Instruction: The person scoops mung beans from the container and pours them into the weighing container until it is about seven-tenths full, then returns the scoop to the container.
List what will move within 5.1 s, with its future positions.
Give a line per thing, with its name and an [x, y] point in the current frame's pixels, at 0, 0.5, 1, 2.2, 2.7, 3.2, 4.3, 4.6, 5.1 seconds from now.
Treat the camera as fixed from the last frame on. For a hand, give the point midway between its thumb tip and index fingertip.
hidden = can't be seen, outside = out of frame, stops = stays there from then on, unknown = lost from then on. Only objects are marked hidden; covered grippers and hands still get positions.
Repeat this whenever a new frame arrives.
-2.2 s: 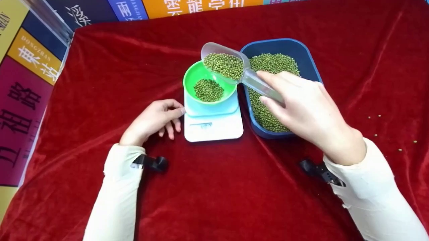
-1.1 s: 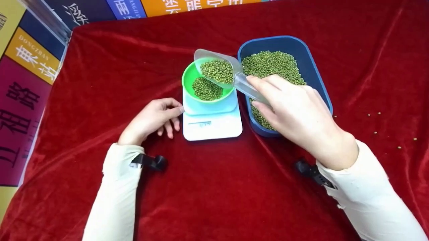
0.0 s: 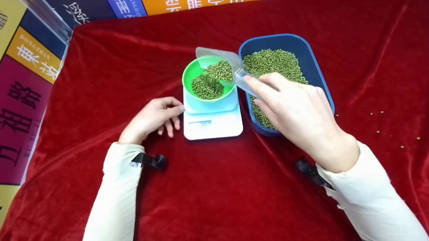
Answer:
clear plastic scoop: [228, 69] [225, 71] [225, 68] [216, 65] [225, 64] [279, 73] [274, 89] [273, 88] [265, 81]
right hand: [254, 88] [253, 88] [252, 87] [245, 81] [263, 76] [324, 72] [299, 89] [295, 90] [287, 94]

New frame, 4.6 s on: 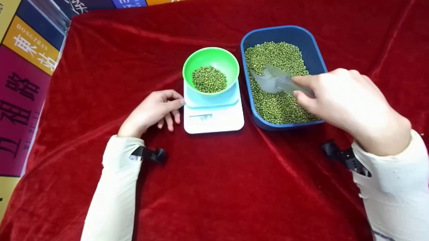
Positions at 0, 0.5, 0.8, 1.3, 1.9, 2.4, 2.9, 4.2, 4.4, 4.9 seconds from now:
clear plastic scoop: [276, 82] [268, 74] [269, 72] [269, 75] [272, 74] [273, 64] [273, 49] [253, 54] [251, 61] [255, 62]
right hand: [298, 84] [290, 88] [290, 95] [290, 93] [296, 95] [295, 89] [295, 79] [294, 71] [292, 72] [294, 68]

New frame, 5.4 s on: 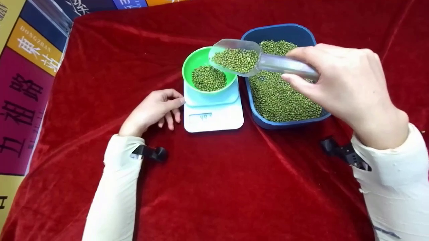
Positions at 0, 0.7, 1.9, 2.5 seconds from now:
clear plastic scoop: [253, 60] [250, 56] [243, 58] [243, 59]
right hand: [290, 64] [289, 62] [280, 65] [280, 65]

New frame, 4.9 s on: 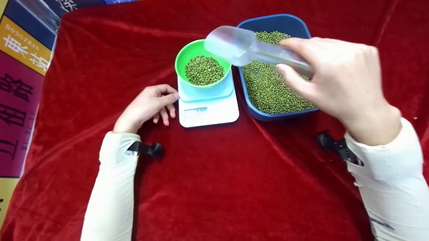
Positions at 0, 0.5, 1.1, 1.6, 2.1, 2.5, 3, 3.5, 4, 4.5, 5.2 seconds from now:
clear plastic scoop: [247, 48] [303, 74] [310, 91] [294, 78] [274, 70] [264, 66] [261, 61] [263, 63] [265, 62] [265, 63] [276, 63]
right hand: [288, 51] [350, 66] [344, 75] [321, 70] [304, 68] [295, 75] [289, 83] [283, 87] [286, 77] [287, 75] [298, 69]

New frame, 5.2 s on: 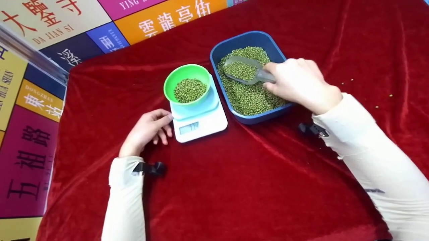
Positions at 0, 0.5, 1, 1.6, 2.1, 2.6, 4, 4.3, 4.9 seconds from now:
clear plastic scoop: [250, 72] [252, 53] [237, 60] [215, 50] [220, 63] [218, 67] [210, 70] [209, 71] [206, 71]
right hand: [270, 73] [270, 61] [260, 64] [241, 54] [247, 66] [252, 72] [235, 68] [231, 69] [229, 69]

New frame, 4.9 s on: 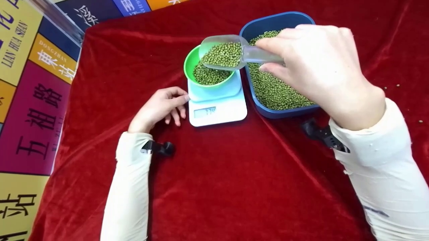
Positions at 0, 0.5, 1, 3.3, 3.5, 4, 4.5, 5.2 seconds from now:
clear plastic scoop: [237, 53] [234, 54] [233, 53] hidden [236, 45] [235, 47] [231, 46] hidden

